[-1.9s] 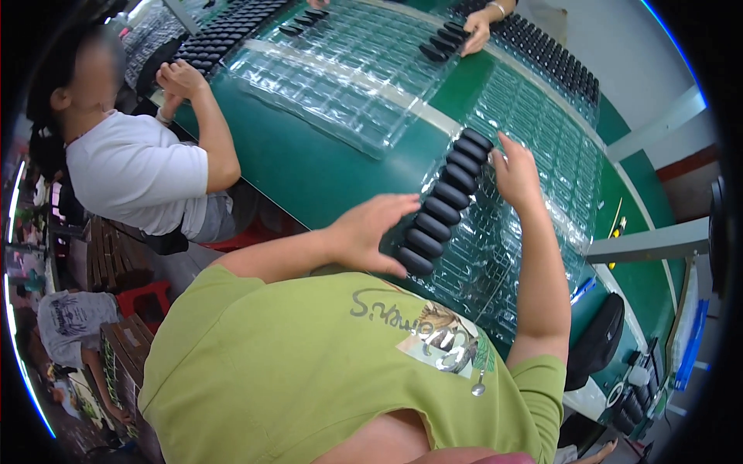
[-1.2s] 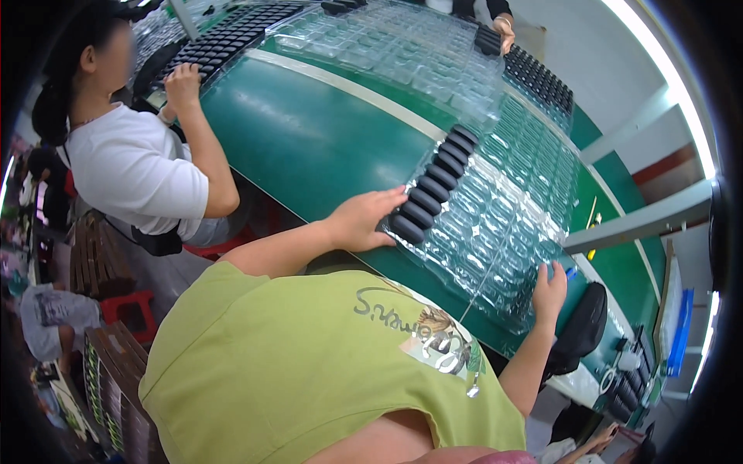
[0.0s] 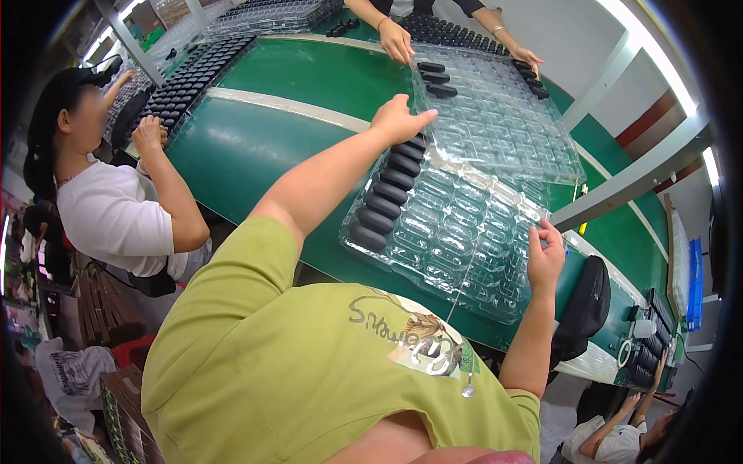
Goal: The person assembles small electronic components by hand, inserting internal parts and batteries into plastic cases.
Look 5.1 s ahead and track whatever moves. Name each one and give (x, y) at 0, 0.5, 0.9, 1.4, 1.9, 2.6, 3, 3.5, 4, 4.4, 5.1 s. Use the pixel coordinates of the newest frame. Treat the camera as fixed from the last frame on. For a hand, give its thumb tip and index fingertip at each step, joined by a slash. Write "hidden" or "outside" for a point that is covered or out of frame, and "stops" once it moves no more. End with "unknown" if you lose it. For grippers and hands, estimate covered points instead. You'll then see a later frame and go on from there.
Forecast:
clear tray of battery modules: hidden hidden hidden hidden hidden (79, 144) (79, 144) (79, 144) (191, 99) (206, 98) (262, 117)
left hand: (434, 116)/(402, 100) (388, 150)/(375, 140) (342, 297)/(337, 293) (319, 287)/(306, 285) (359, 293)/(349, 287) (279, 211)/(270, 211) (247, 154)/(249, 160) (156, 156)/(176, 154) (142, 118)/(130, 134) (145, 128)/(149, 143) (220, 192)/(221, 209)
right hand: (532, 229)/(533, 230) (540, 213)/(541, 209) (502, 185)/(503, 174) (507, 259)/(508, 254) (496, 285)/(496, 277) (511, 181)/(508, 193) (358, 140)/(362, 140) (248, 74)/(274, 99) (269, 99)/(266, 101) (301, 83)/(297, 87) (415, 78)/(394, 79)

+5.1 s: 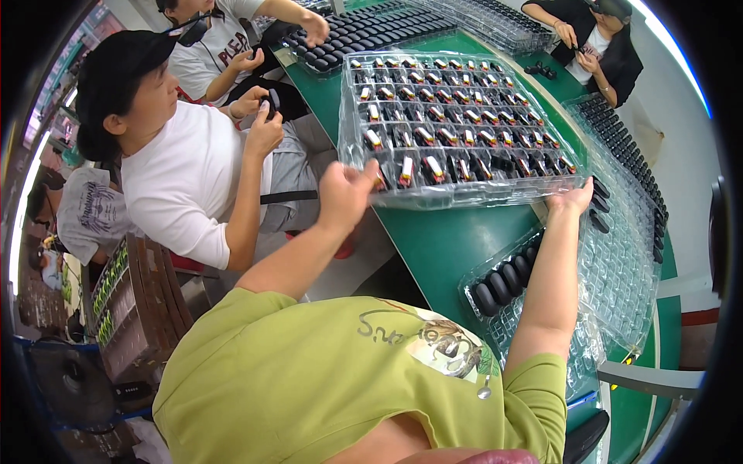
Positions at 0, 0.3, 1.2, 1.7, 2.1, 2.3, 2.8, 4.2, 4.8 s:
clear tray of battery modules: (455, 122) (443, 137) (440, 127) (466, 128) stops
black insert with battery: hidden hidden hidden hidden hidden hidden (474, 200) (527, 320) (529, 336)
left hand: (373, 164)/(361, 178) (402, 223)/(392, 230) (460, 259)/(467, 234) (454, 241)/(457, 229) (505, 150)/(502, 139) (520, 155)/(520, 138) (472, 197)/(473, 186) (528, 312)/(529, 303) (529, 344)/(526, 342)
right hand: (589, 176)/(571, 162) (583, 160)/(563, 163) (572, 312)/(590, 303) (567, 280)/(579, 274) (566, 288)/(576, 281) (564, 287)/(573, 281) (575, 287)/(581, 280) (517, 335)/(540, 309) (554, 324)/(521, 319)

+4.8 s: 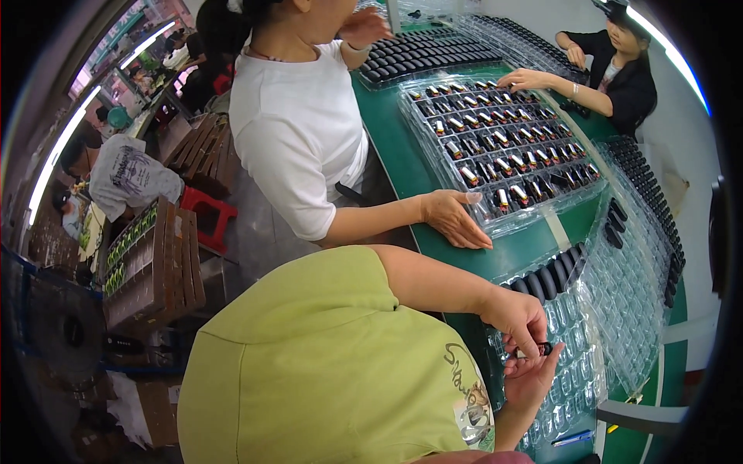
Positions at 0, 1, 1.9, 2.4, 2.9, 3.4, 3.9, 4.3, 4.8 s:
clear tray with a few black shells: (629, 278) (629, 278) (629, 290) (625, 289) (625, 270) (618, 247) (553, 179) (508, 159) (511, 164)
black insert with battery: (536, 350) (564, 356) (561, 352) (571, 358) (625, 368) (627, 340) (559, 263) (469, 217) (452, 244)
left hand: (536, 355)/(533, 356) (579, 332)/(567, 353) (606, 271)/(606, 262) (594, 234)/(590, 220) (601, 228)/(603, 201) (588, 180)/(591, 154) (491, 113)/(498, 96) (431, 94)/(441, 79) (496, 148)/(501, 137)
right hand: (562, 342)/(530, 335) (542, 360)/(582, 345) (540, 357)/(581, 346) (554, 360)/(588, 351) (630, 380)/(627, 364) (630, 358)/(630, 336) (555, 276)/(567, 254) (462, 225)/(475, 209) (448, 258)/(464, 233)

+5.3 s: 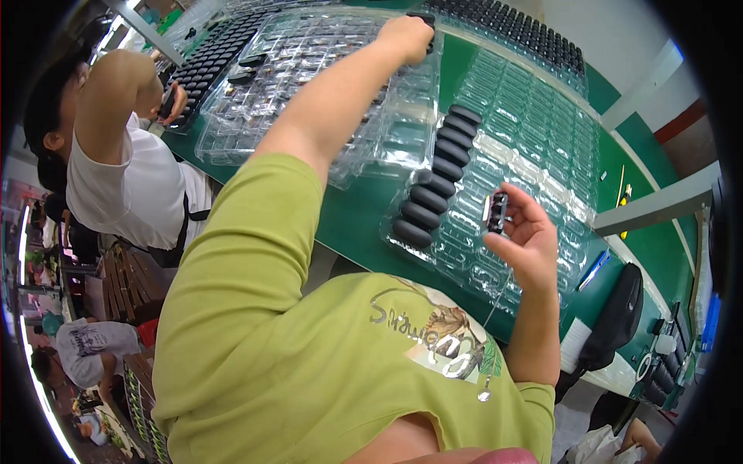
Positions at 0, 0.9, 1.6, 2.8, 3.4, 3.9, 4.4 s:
black insert with battery: (496, 212) (541, 223) (507, 238) (516, 247) (516, 251) (517, 253) (517, 257)
black plastic case shell: (425, 26) (513, 211) (488, 235) (500, 243) (498, 247) (499, 249) (499, 253)
left hand: (415, 50)/(418, 45) (508, 236)/(515, 210) (489, 262)/(516, 211) (489, 267)/(513, 223) (488, 272)/(510, 225) (490, 274)/(512, 227) (489, 275)/(509, 234)
right hand: (485, 239)/(500, 186) (549, 244)/(540, 196) (501, 263)/(522, 218) (501, 276)/(523, 224) (507, 277)/(527, 230) (510, 276)/(527, 232) (508, 281)/(525, 236)

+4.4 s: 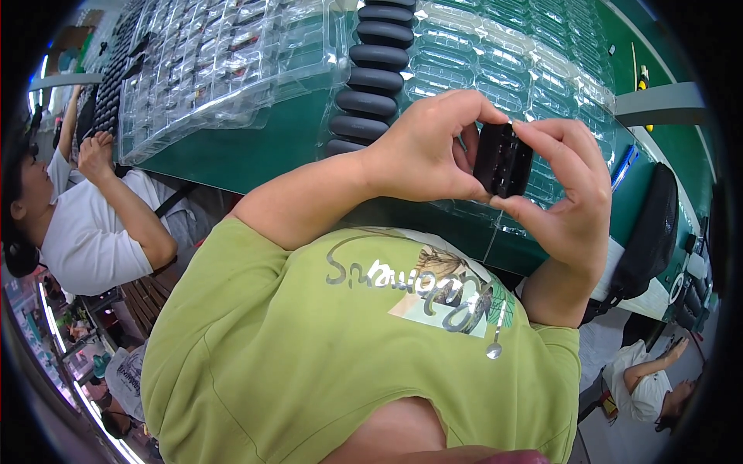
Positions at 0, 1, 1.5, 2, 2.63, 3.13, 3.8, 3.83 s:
right hand: (508, 195)/(521, 129) (523, 193)/(544, 120) (503, 189)/(513, 125) (502, 190)/(514, 124) (497, 193)/(507, 126) (492, 197)/(505, 124) (493, 192)/(500, 122) (492, 191)/(500, 120)

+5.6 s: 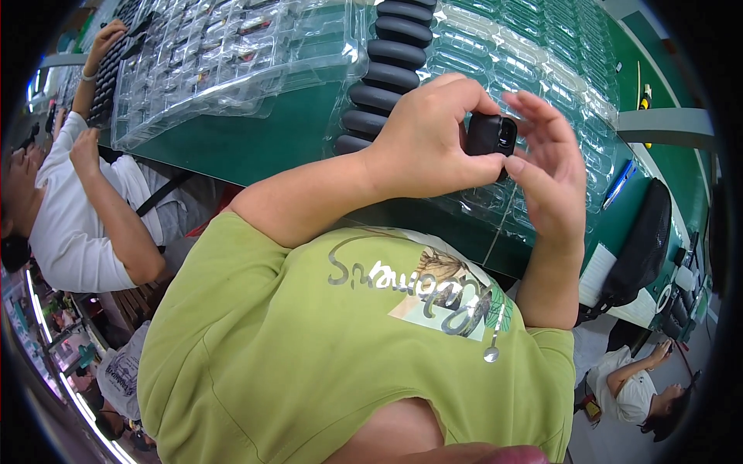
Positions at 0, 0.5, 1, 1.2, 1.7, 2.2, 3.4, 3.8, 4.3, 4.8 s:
black insert with battery: (507, 137) (504, 142) (504, 140) (499, 138) (493, 160) (662, 292) (637, 310) (633, 305) hidden hidden
black plastic case shell: (485, 136) (484, 146) (483, 145) (478, 144) (480, 139) (663, 282) (636, 300) (632, 299) (627, 303) (626, 303)
left hand: (492, 158)/(489, 115) (494, 164)/(490, 125) (493, 163)/(488, 124) (489, 162)/(484, 123) (490, 154)/(487, 114) (658, 301)/(668, 270) (633, 309)/(645, 291) (628, 312)/(637, 291) (622, 314)/(627, 292) (622, 309)/(626, 293)
right hand: (504, 161)/(510, 103) (504, 151)/(494, 114) (502, 146)/(492, 113) (499, 145)/(488, 113) (581, 120)/(580, 87) (651, 245)/(652, 233) (636, 317)/(640, 299) (631, 308)/(634, 291) (627, 303)/(629, 291) (625, 305)/(627, 290)

